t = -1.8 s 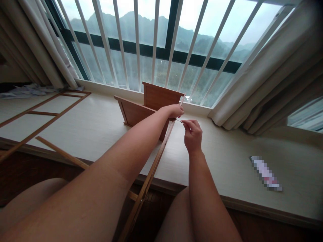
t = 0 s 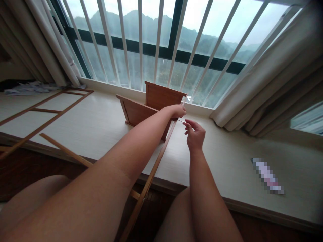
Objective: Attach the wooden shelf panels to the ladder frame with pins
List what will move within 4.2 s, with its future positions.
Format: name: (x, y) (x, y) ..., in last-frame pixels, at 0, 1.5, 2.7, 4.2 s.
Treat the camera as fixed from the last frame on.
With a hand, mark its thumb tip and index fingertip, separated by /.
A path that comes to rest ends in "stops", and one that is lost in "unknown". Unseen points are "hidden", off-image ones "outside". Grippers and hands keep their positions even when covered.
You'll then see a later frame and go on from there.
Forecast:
right hand: (185, 123)/(185, 121) (189, 120)/(186, 128) (184, 125)/(182, 128) (186, 120)/(182, 120)

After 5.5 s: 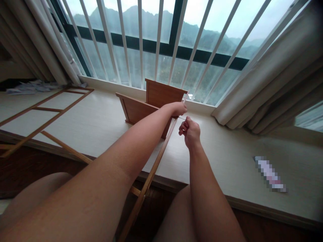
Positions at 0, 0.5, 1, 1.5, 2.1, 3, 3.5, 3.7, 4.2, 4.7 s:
wooden shelf unit with three panels and a ladder frame: (165, 130) (165, 130) (165, 130) (163, 130) (157, 126) stops
left hand: (184, 113)/(183, 116) (184, 112)/(183, 116) (184, 112)/(183, 116) (188, 107)/(186, 105) (170, 119)/(169, 118) (172, 117)/(170, 118) stops
right hand: (188, 115)/(188, 127) (187, 117)/(183, 125) (187, 119)/(186, 126) (187, 118)/(187, 126) (187, 117)/(187, 125) (189, 119)/(192, 126) (189, 120)/(195, 127) (191, 117)/(191, 126) (190, 120)/(186, 122) (190, 120)/(186, 124)

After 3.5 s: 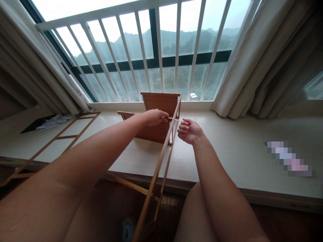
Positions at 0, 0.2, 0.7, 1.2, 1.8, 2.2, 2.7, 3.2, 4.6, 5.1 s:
small metal hex key: (179, 120) (179, 120) (179, 120) (178, 120) (179, 120) (179, 120) (179, 121) (178, 119) (186, 114) (179, 118)
right hand: (182, 120)/(189, 126) (184, 117)/(185, 125) (183, 120)/(180, 123) (182, 120)/(181, 124) (183, 120)/(183, 127) (181, 120)/(184, 128) (180, 120)/(185, 128) (180, 119)/(181, 125) (188, 114)/(187, 118) (176, 119)/(179, 124)

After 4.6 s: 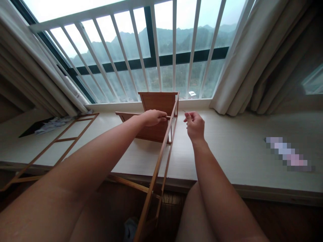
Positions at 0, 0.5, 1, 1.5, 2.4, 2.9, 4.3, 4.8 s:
wooden shelf unit with three panels and a ladder frame: (154, 132) (154, 133) (154, 133) (154, 133) (154, 133) (155, 131) (144, 132) (144, 132)
small metal hex key: (185, 113) (178, 118) hidden hidden hidden (184, 116) (176, 148) hidden
left hand: (166, 120)/(165, 120) (166, 119)/(162, 120) (164, 126)/(161, 120) (163, 125)/(162, 121) (164, 125)/(164, 123) (157, 121)/(157, 108) unknown
right hand: (186, 113)/(186, 117) (175, 118)/(178, 123) (170, 119)/(174, 124) (169, 119)/(174, 124) (169, 119)/(171, 124) (178, 116)/(180, 121) (174, 152)/(171, 156) (175, 205)/(176, 206)

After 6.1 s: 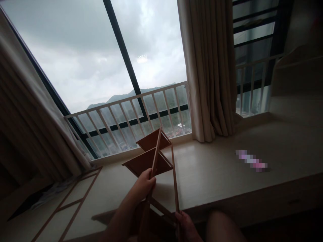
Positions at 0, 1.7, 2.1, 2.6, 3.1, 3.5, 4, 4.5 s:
wooden shelf unit with three panels and a ladder frame: (150, 166) (130, 185) (135, 176) (143, 178) (148, 179) (149, 179) stops
left hand: (155, 180)/(158, 174) (154, 232)/(159, 230) (164, 209)/(171, 205) (181, 200)/(183, 202) (180, 198)/(185, 208) outside outside outside
right hand: (177, 213)/(172, 215) (164, 168)/(163, 167) (171, 149)/(170, 147) (177, 158)/(176, 159) (185, 169)/(184, 170) (187, 170)/(186, 169) unknown

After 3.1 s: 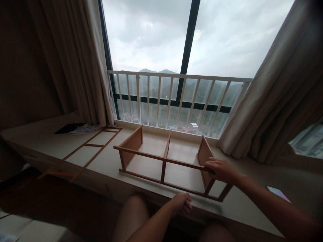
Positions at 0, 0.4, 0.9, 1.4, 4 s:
left hand: (190, 191)/(191, 202) (162, 220)/(161, 230) outside/(143, 241) outside/(62, 239) outside

